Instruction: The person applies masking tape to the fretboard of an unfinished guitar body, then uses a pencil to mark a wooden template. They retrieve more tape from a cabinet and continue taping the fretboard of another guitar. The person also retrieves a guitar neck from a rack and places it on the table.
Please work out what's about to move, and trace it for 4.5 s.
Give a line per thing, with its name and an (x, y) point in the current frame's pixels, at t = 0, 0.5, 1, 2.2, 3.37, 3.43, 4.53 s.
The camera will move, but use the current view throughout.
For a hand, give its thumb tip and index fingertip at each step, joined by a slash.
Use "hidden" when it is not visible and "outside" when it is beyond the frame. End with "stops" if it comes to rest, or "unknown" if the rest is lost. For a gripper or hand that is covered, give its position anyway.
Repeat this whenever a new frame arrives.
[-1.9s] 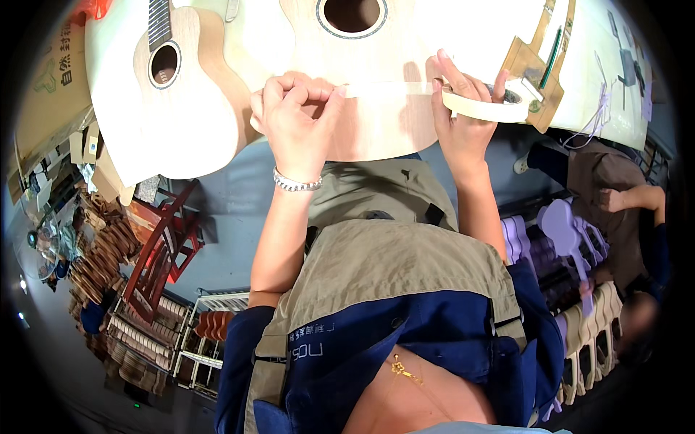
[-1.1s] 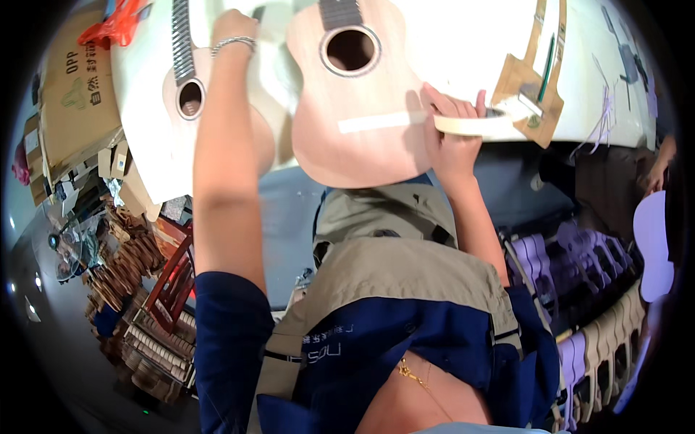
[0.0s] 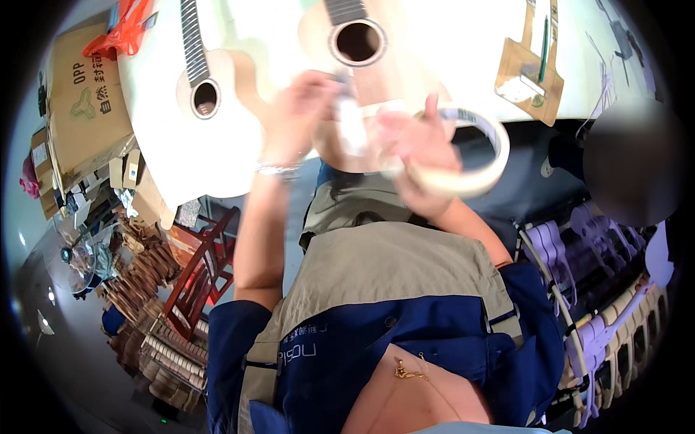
unfinished wooden ukulele: (206, 100) (206, 100) (213, 116) (213, 103) (213, 103) (213, 103) (179, 160)
cream masking tape roll: (458, 152) (249, 150) (284, 136) (296, 130) (494, 6) stops
small blade with white handle: (347, 109) (157, 174) hidden (170, 157) hidden hidden (171, 95)
left hand: (335, 88)/(336, 88) (207, 154)/(200, 151) (225, 156)/(217, 160) (179, 152)/(175, 146) (182, 65)/(161, 60) (198, 46)/(171, 39) (227, 147)/(229, 124)
right hand: (386, 158)/(381, 145) (235, 155)/(238, 126) (270, 132)/(247, 111) (278, 127)/(255, 118) (490, 0)/outside outside outside

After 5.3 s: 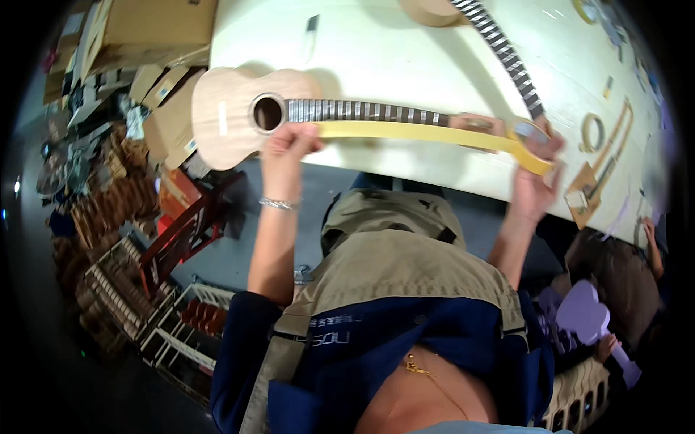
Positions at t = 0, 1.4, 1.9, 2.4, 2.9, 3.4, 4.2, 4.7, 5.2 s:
yellow masking tape roll: (532, 148) (512, 143) (508, 135) (509, 137) (516, 148) (530, 152) (513, 139) stops
small blade with white handle: (311, 37) (311, 37) (305, 28) (434, 130) (409, 148) (420, 148) (420, 148) (420, 148) (416, 153)
left hand: (320, 126)/(322, 128) (392, 153)/(371, 105) (306, 38)/(293, 38) (439, 138)/(427, 101) (419, 147)/(423, 124) (328, 132)/(321, 133) (283, 115)/(264, 106) (365, 147)/(333, 104) (411, 156)/(409, 138)
right hand: (554, 163)/(550, 131) (488, 130)/(530, 117) (477, 120)/(502, 105) (476, 120)/(492, 103) (477, 142)/(502, 134) (554, 164)/(552, 135) (489, 122)/(538, 112) (478, 120)/(529, 108) (477, 125)/(505, 106)

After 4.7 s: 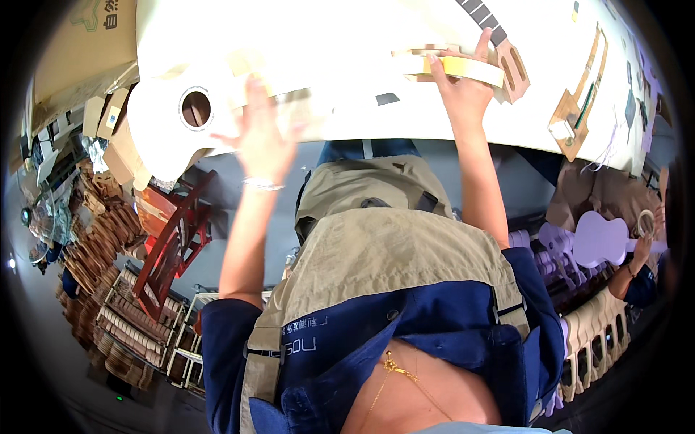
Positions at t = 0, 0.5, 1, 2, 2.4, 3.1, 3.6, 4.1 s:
yellow masking tape roll: (469, 71) (469, 73) (466, 76) (540, 113) (537, 115) (535, 113) (530, 110) (528, 108)
small blade with white handle: (375, 102) (368, 108) (375, 82) outside outside outside outside (482, 45)
left hand: (308, 114)/(262, 79) (363, 113)/(356, 93) (380, 86)/(363, 57) outside outside outside (379, 7)/(391, 1) (482, 50)/(489, 27)
right hand: (431, 57)/(488, 35) (430, 63)/(459, 38) (422, 72)/(428, 51) (529, 94)/(554, 94) (527, 92)/(561, 113) (521, 86)/(558, 111) (514, 78)/(539, 86) (510, 75)/(532, 76)

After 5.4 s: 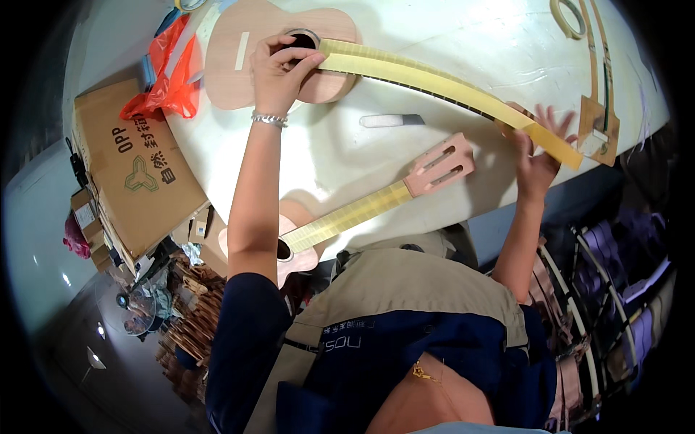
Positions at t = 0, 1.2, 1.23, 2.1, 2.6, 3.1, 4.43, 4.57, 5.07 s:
unfinished wooden ukulele: (320, 54) (320, 54) (320, 54) (320, 54) (320, 54) (346, 60) (252, 188) (277, 218) (392, 318)
unfinished wooden ukulele: (295, 242) (295, 242) (295, 242) (295, 242) (295, 242) (397, 203) (335, 407) (318, 382) (406, 381)
yellow masking tape roll: (554, 145) (544, 147) (544, 148) (539, 151) (512, 104) (515, 6) stops
small blade with white handle: (392, 120) (392, 120) (392, 120) (475, 123) (446, 117) hidden (379, 108) stops
left hand: (318, 59)/(313, 52) (375, 107)/(352, 51) (386, 112)/(365, 54) (478, 127)/(478, 93) (463, 122)/(467, 95) (458, 84)/(462, 43) (123, 260)/(103, 225) (153, 319)/(126, 253) outside/(218, 432)
right hand: (537, 133)/(554, 115) (519, 125)/(568, 125) (518, 126)/(564, 124) (512, 123)/(538, 107) (491, 106)/(503, 83) (422, 196)/(427, 191) unknown

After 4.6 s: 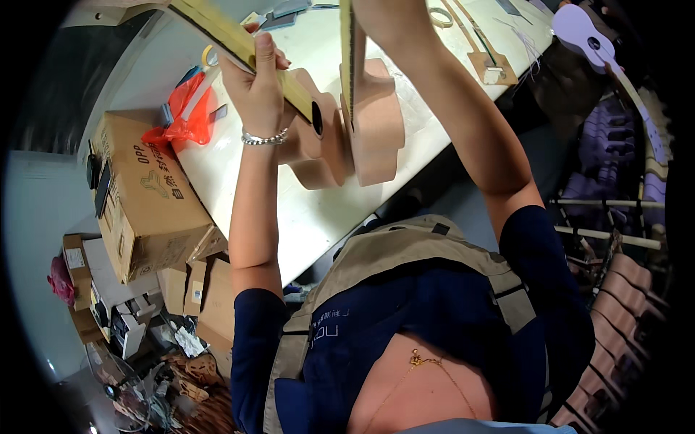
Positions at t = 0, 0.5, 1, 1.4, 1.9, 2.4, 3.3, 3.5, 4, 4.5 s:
unfinished wooden ukulele: (304, 106) (411, 114) (495, 304) (470, 350) (481, 350) (487, 348) hidden hidden hidden hidden
unfinished wooden ukulele: (364, 103) (466, 171) (523, 317) (491, 350) (498, 346) (499, 340) hidden hidden hidden hidden
unfinished wooden ukulele: hidden hidden hidden hidden hidden hidden (522, 308) (503, 290) (324, 168) (305, 160)
unfinished wooden ukulele: hidden hidden hidden hidden hidden hidden (533, 330) (552, 306) (500, 156) (411, 82)
left hand: (264, 35)/(259, 25) (302, 40)/outside (533, 211)/(536, 205) (514, 287)/(508, 273) (503, 307)/(498, 292) (483, 313)/(481, 300) (517, 317)/(527, 299) (520, 285)/(521, 267) (291, 115)/(304, 126) (351, 112)/(342, 102)
right hand: outside (460, 52)/(469, 29) (499, 297)/(506, 305) (469, 350)/(473, 354) (480, 353)/(486, 355) (509, 342)/(511, 345) (535, 321)/(546, 310) (571, 290)/(585, 271) (453, 60)/(452, 71) (365, 26)/(369, 39)

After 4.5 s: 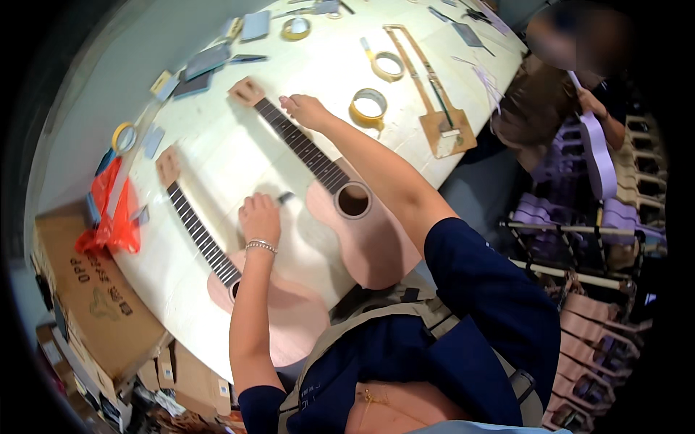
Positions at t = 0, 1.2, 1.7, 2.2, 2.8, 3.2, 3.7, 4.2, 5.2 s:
small blade with white handle: (280, 201) (264, 205) stops
unfinished wooden ukulele: (237, 282) (237, 282) (237, 282) (237, 282) (237, 282) (237, 282) (237, 282) (247, 276) (258, 267)
wooden marking template: (434, 106) (443, 120) (446, 147) (344, 196) (371, 222) (370, 221) (367, 221) (269, 275) (264, 321)
green pencil: (440, 104) (454, 130) (465, 161) (363, 201) (428, 236) (424, 234) (410, 188) (341, 256) (303, 336)
left hand: (279, 210)/(268, 200) (389, 117)/(387, 89) (387, 178)/(360, 155) (406, 270)/(364, 266) (406, 265)/(376, 252) (407, 264)/(377, 252) (405, 263)/(374, 252) (279, 352)/(245, 337) (322, 336)/(286, 326)
right hand: (292, 95)/(297, 109) (442, 144)/(446, 128) (443, 179)/(451, 159) (358, 218)/(343, 198) (410, 234)/(403, 231) (401, 226)/(402, 225) (397, 181)/(408, 179) (319, 241)/(337, 241) (297, 309)/(286, 301)

